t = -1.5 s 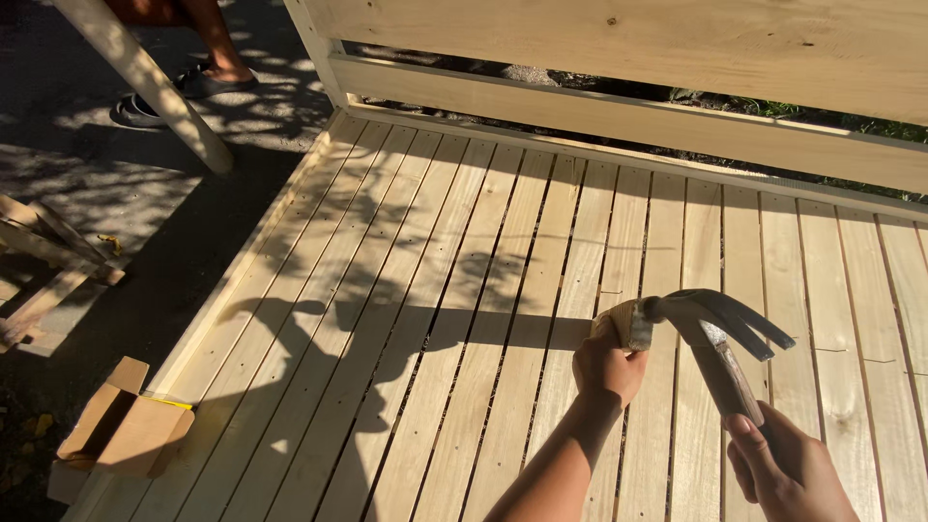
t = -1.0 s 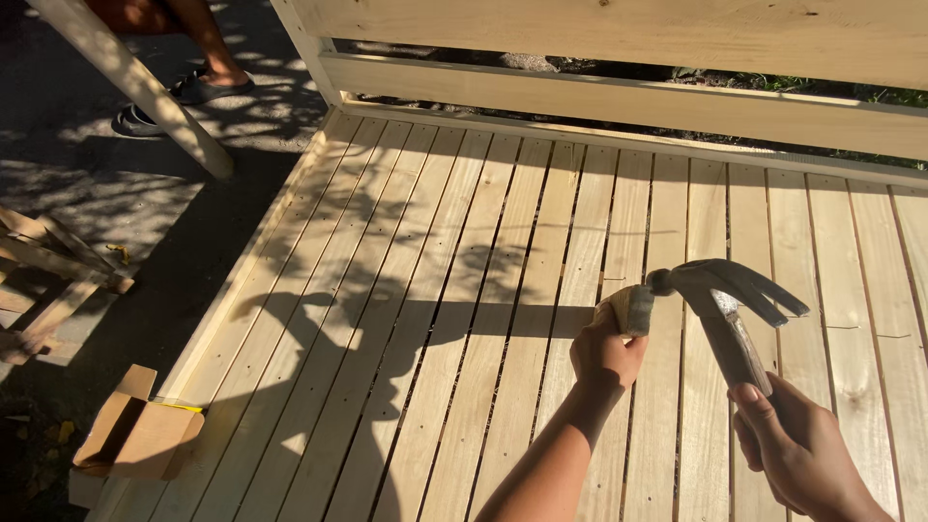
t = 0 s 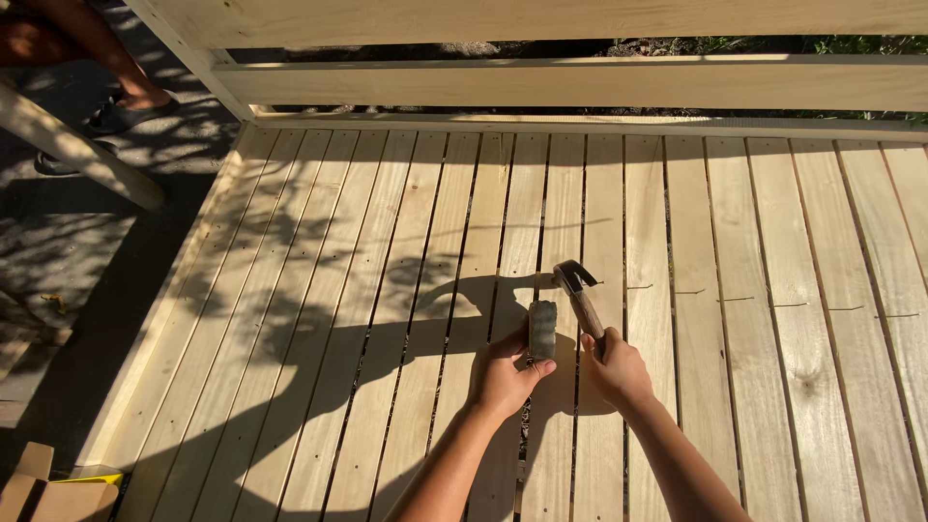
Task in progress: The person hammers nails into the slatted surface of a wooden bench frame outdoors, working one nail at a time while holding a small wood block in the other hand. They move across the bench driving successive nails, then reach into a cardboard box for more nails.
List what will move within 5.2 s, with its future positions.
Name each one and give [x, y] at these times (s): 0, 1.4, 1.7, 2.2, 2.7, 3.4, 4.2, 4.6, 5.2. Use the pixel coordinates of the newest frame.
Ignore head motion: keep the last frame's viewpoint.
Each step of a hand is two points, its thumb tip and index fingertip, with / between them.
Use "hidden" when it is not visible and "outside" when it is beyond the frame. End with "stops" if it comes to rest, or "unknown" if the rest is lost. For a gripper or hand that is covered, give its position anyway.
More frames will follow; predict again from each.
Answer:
claw hammer with wooden handle: [581, 302] [707, 330] [737, 436] [727, 354] [764, 335] [645, 304] [681, 240] [646, 313] outside
small wedge-shaped wood block: [542, 331] [556, 373] [621, 315] [625, 301] [619, 303] [587, 317] [595, 320] [583, 312] [660, 428]
left hand: [553, 360]/[539, 314] [574, 371]/[564, 329] [627, 323]/[594, 291] [631, 321]/[604, 298] [625, 322]/[599, 296] [599, 336]/[596, 315] [604, 340]/[594, 316] [590, 322]/[561, 266] [685, 429]/[657, 378]
right hand: [583, 321]/[600, 334] [716, 373]/[688, 389] [732, 465]/[745, 432] [731, 410]/[729, 429] [759, 389]/[741, 401] [645, 344]/[659, 367] [672, 288]/[673, 314] [644, 334]/[643, 362] [892, 450]/[883, 477]

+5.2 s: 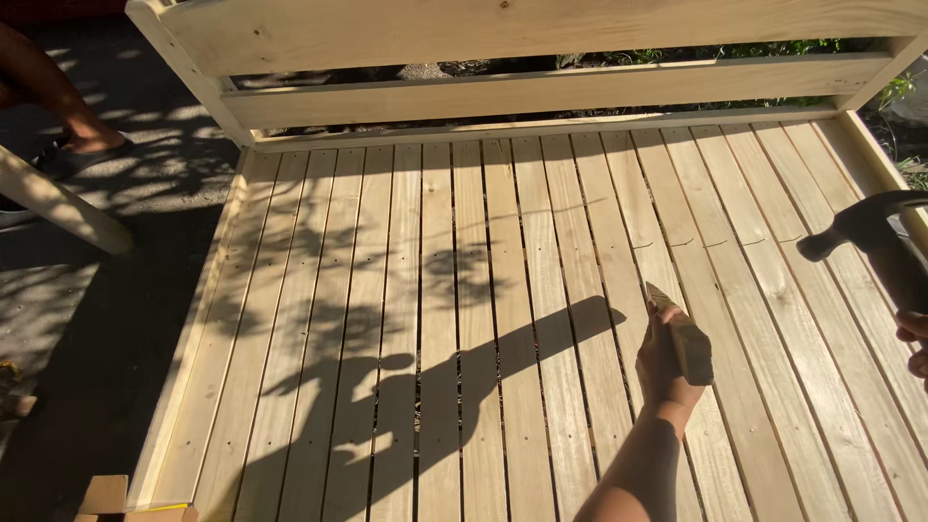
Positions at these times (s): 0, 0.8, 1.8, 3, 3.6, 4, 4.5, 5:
claw hammer with wooden handle: [892, 258] [778, 245] [761, 260] [895, 289] [768, 302] [787, 303] [773, 316] [771, 327]
small wedge-shaped wood block: [683, 339] [589, 284] [654, 269] [658, 256] [648, 266] [648, 280] [619, 286] [634, 284]
left hand: [701, 335]/[673, 301] [618, 294]/[597, 292] [661, 289]/[640, 290] [666, 285]/[646, 283] [658, 291]/[629, 235] [651, 290]/[646, 260] [630, 296]/[631, 266] [643, 293]/[641, 260]
right hand: [835, 317]/[833, 339] [774, 280]/[769, 299] [783, 305]/[790, 321] [852, 271]/[820, 271] [778, 326]/[763, 354] [797, 327]/[770, 356] [780, 333]/[757, 367] [781, 348]/[759, 377]

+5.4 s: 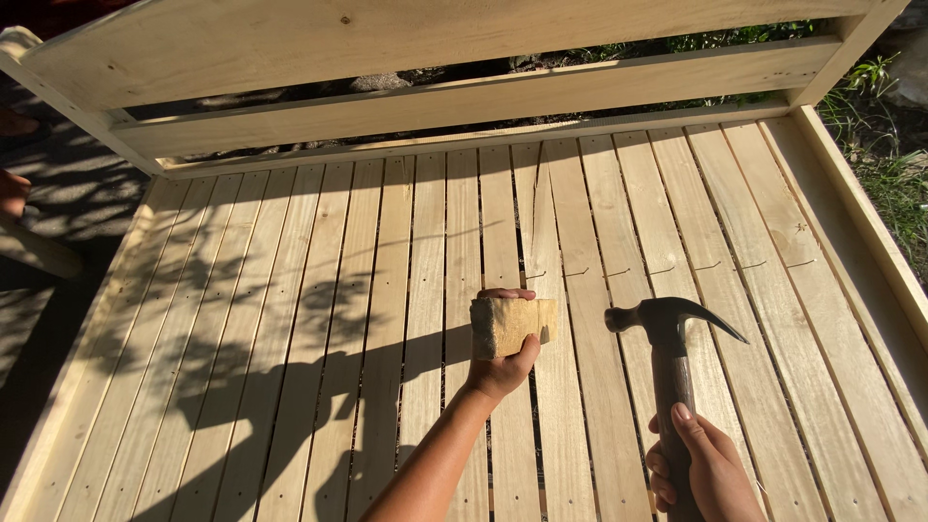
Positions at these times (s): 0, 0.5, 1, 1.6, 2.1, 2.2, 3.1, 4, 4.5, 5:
claw hammer with wooden handle: [671, 371] [669, 373] [667, 375] [644, 343] [645, 337] [647, 336] [753, 368] outside [862, 402] [816, 428]
small wedge-shaped wood block: [512, 325] [509, 325] [510, 328] [528, 362] [544, 377] [570, 395] [629, 325] [605, 320] [603, 320] [603, 327]
left hand: [525, 334]/[514, 298] [525, 335]/[513, 298] [523, 336]/[513, 301] [547, 365]/[534, 332] [564, 376]/[555, 343] [581, 392]/[573, 357] [628, 336]/[614, 308] [618, 341]/[589, 296] [628, 423]/[562, 404] [681, 438]/[649, 408]
right hand: [676, 396]/[655, 430] [675, 397]/[652, 431] [654, 401]/[647, 426] [638, 364]/[659, 386] [639, 359]/[660, 372] [641, 357]/[661, 371] [746, 418]/[772, 398] [912, 439]/[853, 431] [901, 421]/[845, 419] [845, 450]/[797, 450]

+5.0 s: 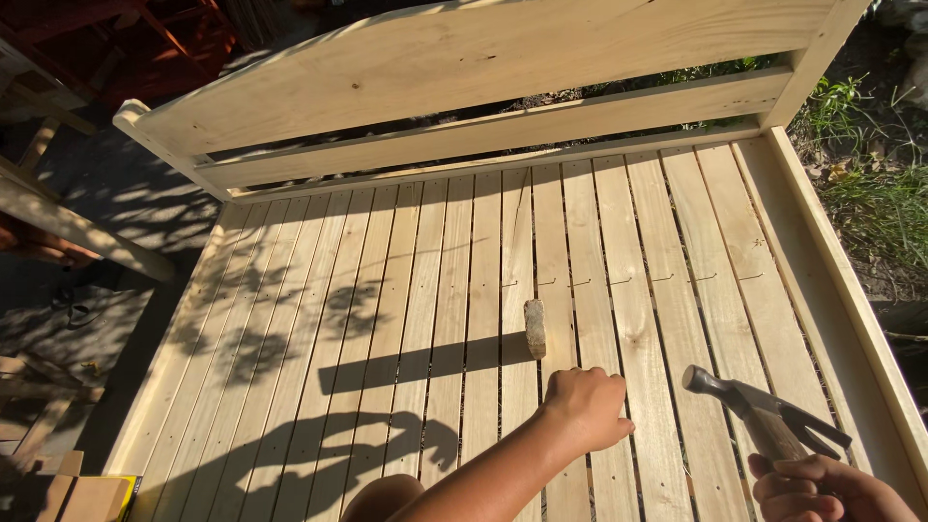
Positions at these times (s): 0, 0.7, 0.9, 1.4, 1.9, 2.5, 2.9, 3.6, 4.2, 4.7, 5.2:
claw hammer with wooden handle: [771, 432] [730, 388] [700, 378] [540, 295] [549, 295] [542, 284] [548, 286] [538, 296] [552, 196] [659, 298] [650, 322]
left hand: [627, 430]/[605, 403] [626, 438]/[586, 412] [558, 372]/[527, 349] [472, 327]/[445, 280] [472, 326]/[445, 285] [476, 317]/[448, 281] [475, 315]/[449, 282] [474, 310]/[450, 275] [504, 343]/[487, 289] [481, 394]/[490, 342] [559, 335]/[519, 293]
right hand: [792, 453]/[755, 452] [743, 436]/[733, 429] [694, 444]/[694, 426] [511, 333]/[519, 336] [523, 317]/[543, 319] [527, 307]/[542, 317] [534, 315]/[546, 327] [520, 309]/[536, 324] [543, 191]/[549, 208] [656, 317]/[668, 331] [641, 352]/[637, 343]

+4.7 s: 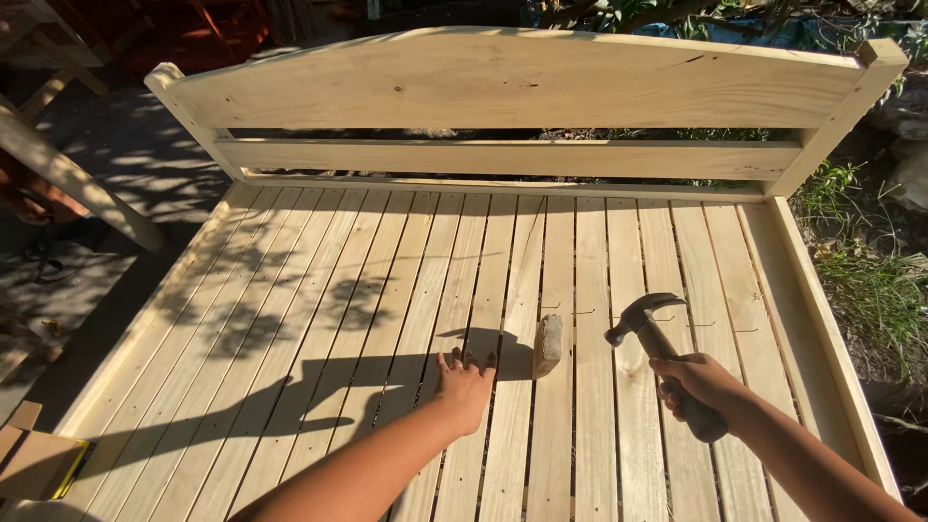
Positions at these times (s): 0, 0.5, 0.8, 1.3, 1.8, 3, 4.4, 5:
claw hammer with wooden handle: [657, 345] [643, 367] [634, 364] [591, 319] [577, 336] [571, 329] [667, 403] [701, 358]
small wedge-shaped wood block: [547, 347] [542, 346] [540, 353] [544, 370] [543, 364] [538, 354] [603, 356] [601, 350]
left hand: [470, 413]/[485, 363] [558, 365]/[524, 318] [536, 364]/[528, 332] [547, 382]/[539, 356] [556, 378]/[541, 355] [539, 373]/[533, 342] [602, 365]/[569, 333] [598, 364]/[576, 333]
right hand: [652, 363]/[661, 378] [632, 395]/[628, 386] [624, 390]/[628, 396] [582, 348]/[598, 354] [578, 351]/[594, 355] [570, 342]/[589, 344] [706, 464]/[729, 466] [714, 420]/[714, 422]

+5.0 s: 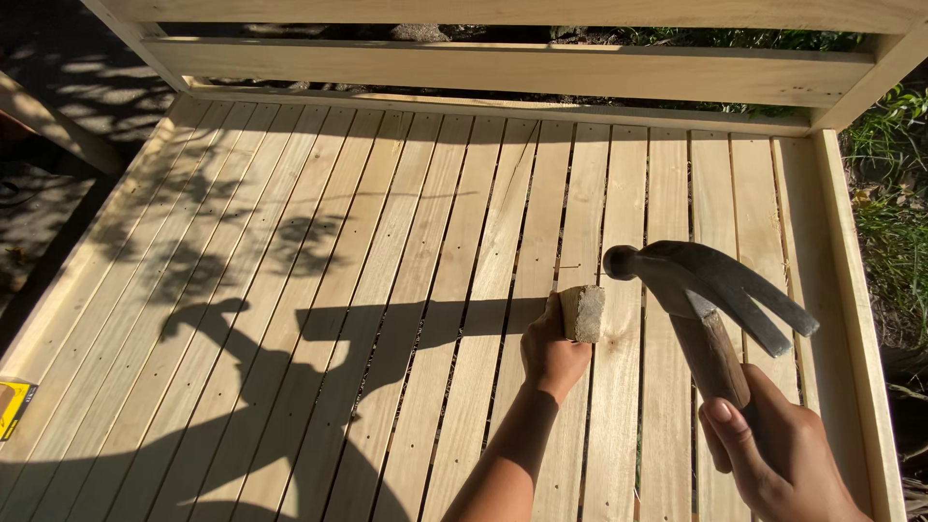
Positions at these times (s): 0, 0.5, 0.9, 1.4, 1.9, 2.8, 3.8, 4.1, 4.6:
claw hammer with wooden handle: [703, 326] [710, 274] [600, 269] [622, 270] [600, 301] [808, 339] [775, 351] [809, 219] [830, 327]
small wedge-shaped wood block: [581, 313] [571, 321] [564, 329] [556, 337] [545, 332] [593, 321] [646, 295] [645, 292] [638, 292]
left hand: [581, 322]/[559, 286] [575, 328]/[553, 294] [574, 339]/[558, 306] [566, 337]/[559, 311] [569, 333]/[553, 292] [628, 326]/[605, 279] [646, 301]/[619, 280] stops
right hand: [707, 402]/[707, 401] [706, 345]/[697, 348] [610, 311]/[625, 318] [614, 303]/[627, 315] [597, 315]/[617, 326] [807, 414]/[805, 444] [745, 391]/[750, 400] [789, 396]/[787, 399] [772, 400]/[770, 400]

